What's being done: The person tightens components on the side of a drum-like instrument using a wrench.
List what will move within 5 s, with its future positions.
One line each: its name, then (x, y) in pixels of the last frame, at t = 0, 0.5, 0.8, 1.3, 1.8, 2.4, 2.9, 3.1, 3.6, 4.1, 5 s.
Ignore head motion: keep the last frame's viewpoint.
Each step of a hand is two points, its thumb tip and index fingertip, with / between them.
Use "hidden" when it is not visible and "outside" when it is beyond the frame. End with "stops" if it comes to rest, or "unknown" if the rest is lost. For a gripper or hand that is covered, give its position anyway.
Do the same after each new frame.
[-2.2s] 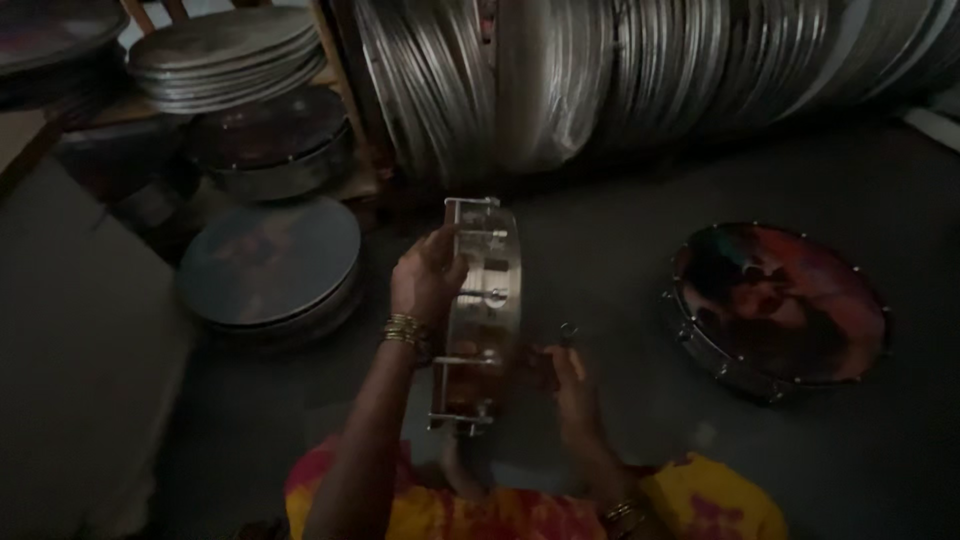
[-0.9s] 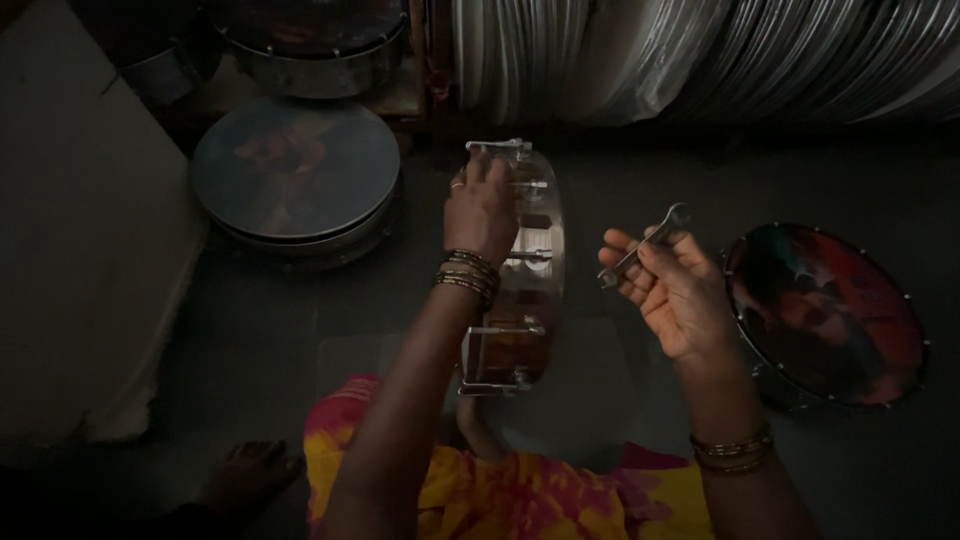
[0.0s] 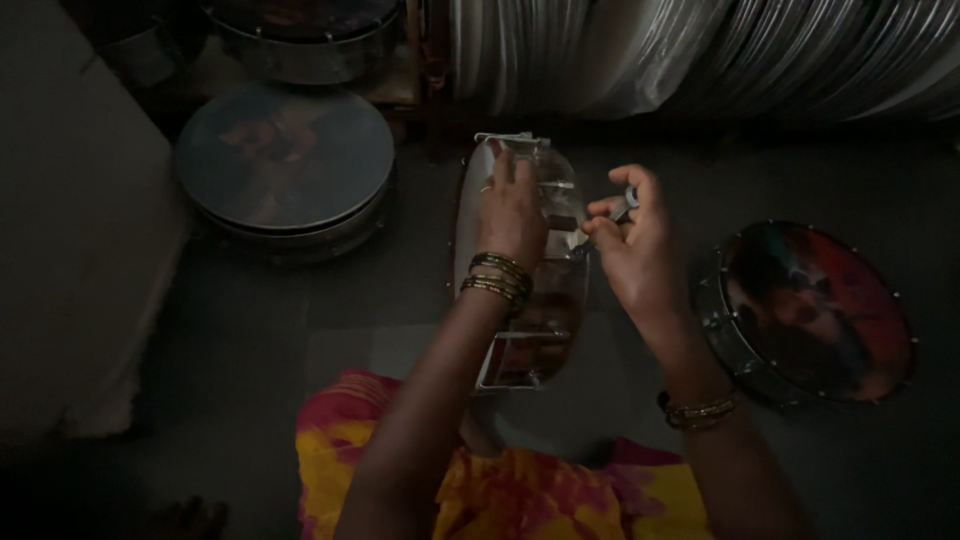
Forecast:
small steel wrench: (606, 224) (600, 219) (619, 276) (657, 268) (644, 251) (593, 229) (551, 225) (577, 220) (596, 214) (599, 252) (575, 280)
metal tension hook: (554, 185) (560, 190) (578, 199) (590, 198) (533, 176) (535, 183) (537, 178) (541, 177) (544, 178) (550, 183) (554, 202)
left hand: (525, 209)/(523, 166) (548, 221)/(523, 165) (550, 224)/(539, 166) (577, 212)/(562, 167) (532, 185)/(509, 146) (539, 190)/(509, 164) (528, 197)/(508, 149) (549, 182)/(509, 152) (555, 207)/(516, 154) (565, 195)/(519, 153) (570, 213)/(525, 179)
right hand: (594, 217)/(610, 171) (598, 211)/(599, 191) (625, 275)/(632, 263) (649, 258)/(654, 258) (656, 228)/(650, 217) (585, 197)/(587, 187) (553, 195)/(556, 189) (579, 172)/(578, 169) (593, 173)/(596, 173) (602, 236)/(607, 241) (582, 280)/(591, 290)

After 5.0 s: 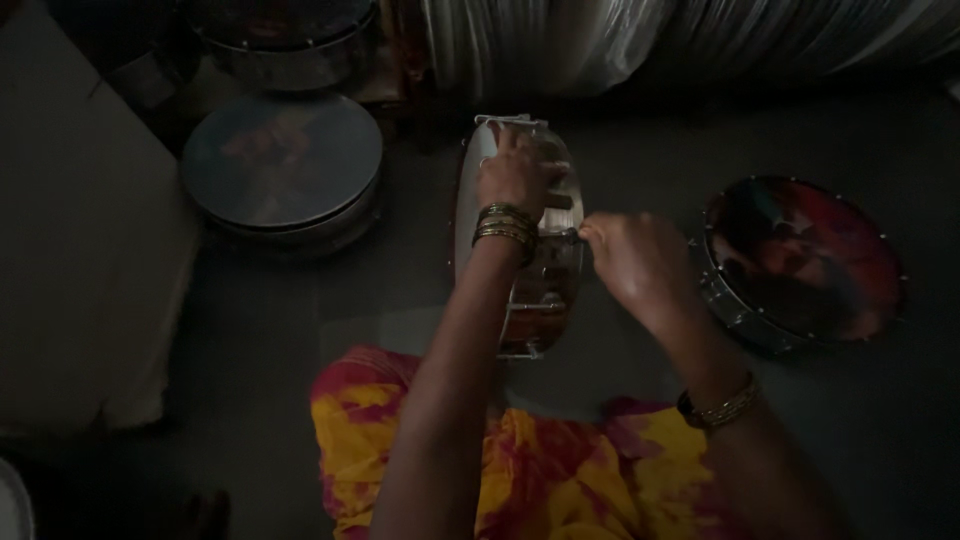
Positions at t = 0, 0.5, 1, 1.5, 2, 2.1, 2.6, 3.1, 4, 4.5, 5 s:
steel-shelled drum with red rim: (522, 240) (536, 243) (537, 240) (543, 236) (531, 232) (530, 233) (536, 233) (538, 230) (537, 230) (530, 233) (519, 226)
small steel wrench: (576, 233) (586, 242) (590, 231) (594, 220) (598, 209) (600, 214) (670, 164) (616, 143) (604, 155) (588, 192) (591, 172)
metal tension hook: (550, 165) (567, 175) (568, 174) (576, 172) (557, 161) (558, 161) (566, 173) (568, 176) (560, 177) (550, 171) (528, 162)
left hand: (567, 173)/(521, 146) (576, 185)/(540, 153) (576, 183)/(540, 155) (546, 180)/(549, 153) (532, 170)/(529, 137) (531, 174)/(528, 142) (542, 178)/(543, 148) (547, 179)/(546, 161) (543, 189)/(547, 164) (531, 180)/(548, 170) (517, 170)/(511, 152)
right hand: (583, 231)/(592, 241) (583, 239)/(588, 234) (606, 214)/(619, 242) (625, 145)/(627, 191) (598, 168)/(621, 201) (607, 172)/(621, 203) (733, 102)/(705, 138) (623, 67)/(632, 111) (613, 123)/(624, 144) (584, 196)/(595, 203) (602, 152)/(606, 152)

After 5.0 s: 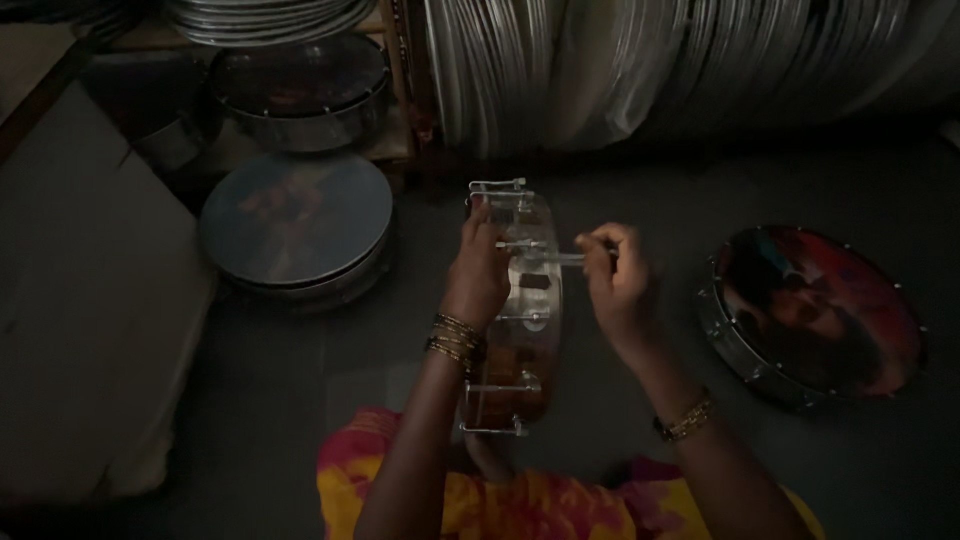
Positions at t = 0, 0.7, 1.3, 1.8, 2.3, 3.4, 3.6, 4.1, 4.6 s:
small steel wrench: (579, 258) (625, 258) (572, 230) (571, 229) (578, 228) (582, 260) (582, 254) (582, 264) (549, 335)
metal tension hook: (518, 245) (519, 255) (529, 266) (535, 269) (537, 270) (539, 297) (556, 301) (542, 302) (506, 293)
left hand: (507, 252)/(501, 236) (508, 263)/(502, 233) (517, 273)/(513, 262) (526, 281)/(521, 264) (525, 279)/(521, 267) (531, 303)/(531, 272) (529, 274)/(518, 264) (550, 248)/(553, 239) (526, 250)/(522, 232)
right hand: (588, 240)/(592, 238) (632, 198)/(633, 201) (573, 170)/(569, 157) (556, 184)/(568, 206) (573, 174)/(580, 205) (578, 212)/(578, 238) (562, 213)/(573, 237) (575, 216)/(589, 247) (537, 364)/(544, 354)

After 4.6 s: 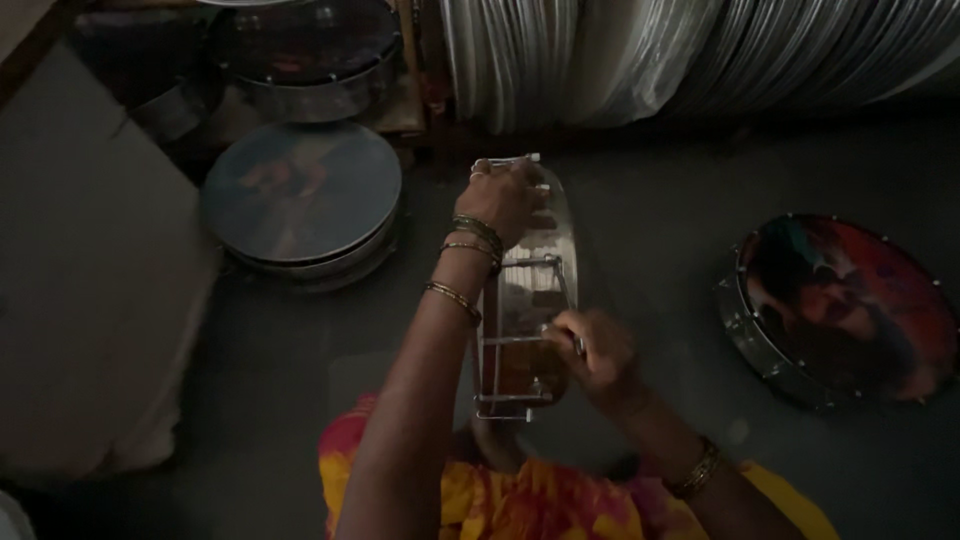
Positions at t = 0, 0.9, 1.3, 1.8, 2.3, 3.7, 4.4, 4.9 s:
small steel wrench: (567, 305) (586, 230) (587, 245) (634, 295) (595, 222) (596, 219) (573, 308) (594, 230)
metal tension hook: (522, 262) (544, 276) (551, 279) (534, 272) (540, 272) (529, 270) (527, 267) (538, 273)
left hand: (544, 219)/(541, 201) (567, 223)/(531, 186) (565, 215)/(539, 178) (555, 217)/(530, 185) (562, 205)/(537, 191) (549, 201)/(523, 188) (545, 197)/(520, 183) (559, 205)/(533, 189)
right hand: (553, 333)/(561, 324) (571, 174)/(586, 213) (588, 210)/(588, 238) (644, 302)/(640, 298) (588, 189)/(590, 219) (595, 171)/(591, 215) (553, 328)/(563, 311) (584, 183)/(588, 227)

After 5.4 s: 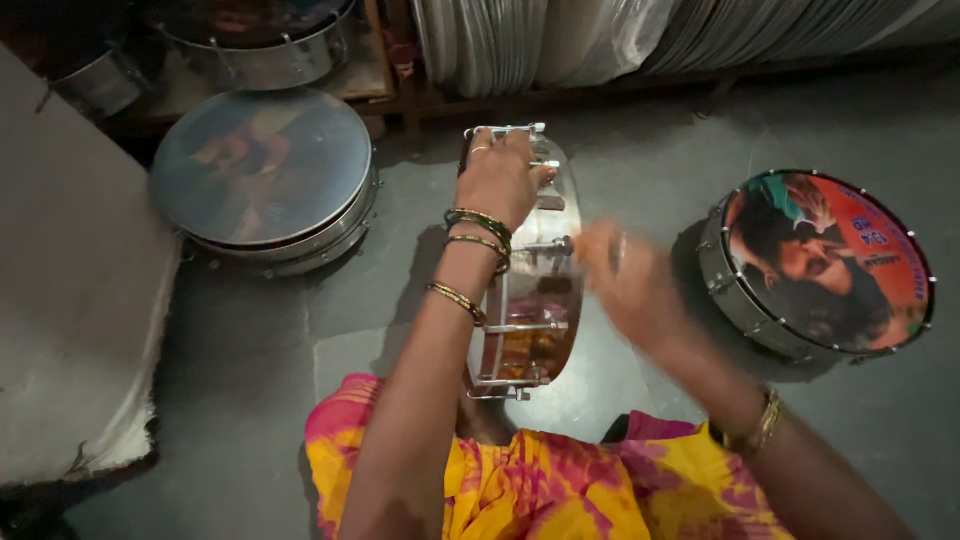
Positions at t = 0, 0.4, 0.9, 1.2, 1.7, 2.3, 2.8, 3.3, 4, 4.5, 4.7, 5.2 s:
steel-shelled drum with red rim: (525, 264) (528, 266) (532, 258) (533, 259) (529, 258) (529, 259) (526, 255) (525, 252) (504, 251) stops
small steel wrench: (588, 249) (625, 221) (613, 203) (610, 198) (662, 267) (596, 252) (590, 248) (585, 248) (559, 230) (568, 239) (562, 246) (563, 265)
metal tension hook: (531, 247) (545, 251) (555, 250) (552, 249) (541, 243) (530, 242) (531, 233) (518, 230) (485, 226) (497, 233) stops
left hand: (553, 170)/(523, 154) (566, 177)/(537, 150) (575, 178)/(548, 155) (576, 174)/(546, 148) (564, 168)/(536, 150) (556, 171)/(533, 151) (534, 240)/(524, 223) (523, 236)/(484, 223) (491, 235)/(451, 220) (504, 240)/(458, 229) stops
right hand: (588, 240)/(579, 245) (652, 193)/(632, 213) (605, 146)/(613, 191) (601, 155)/(603, 198) (631, 256)/(622, 267) (579, 253)/(578, 228) (572, 248)/(580, 217) (571, 248)/(569, 222) (538, 233)/(540, 209) (549, 233)/(549, 218) (548, 244)/(544, 216) (556, 267)/(547, 226)

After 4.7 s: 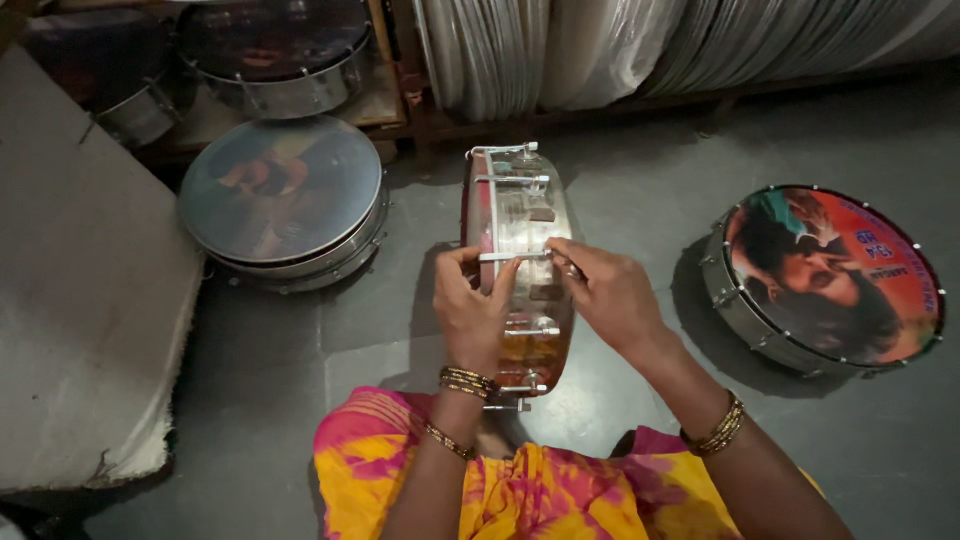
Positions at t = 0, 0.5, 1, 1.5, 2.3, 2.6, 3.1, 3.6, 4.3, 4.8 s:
metal tension hook: (509, 256) (508, 256) (514, 257) (507, 252) (511, 253) (513, 255) (512, 255) (511, 252) (483, 304) (623, 432)
left hand: (515, 261)/(474, 253) (515, 261)/(475, 252) (522, 263)/(477, 252) (516, 259)/(471, 251) (510, 259)/(478, 247) (513, 257)/(476, 246) (514, 258)/(478, 251) (500, 257)/(480, 246) (465, 329)/(456, 323) (619, 449)/(622, 427)
right hand: (559, 266)/(554, 241) (566, 288)/(557, 250) (564, 264)/(568, 246) (561, 261)/(563, 239) (558, 259)/(565, 238) (560, 256)/(568, 243) (560, 265)/(570, 247) (562, 264)/(566, 238) (559, 277)/(555, 252) (546, 270)/(543, 246)

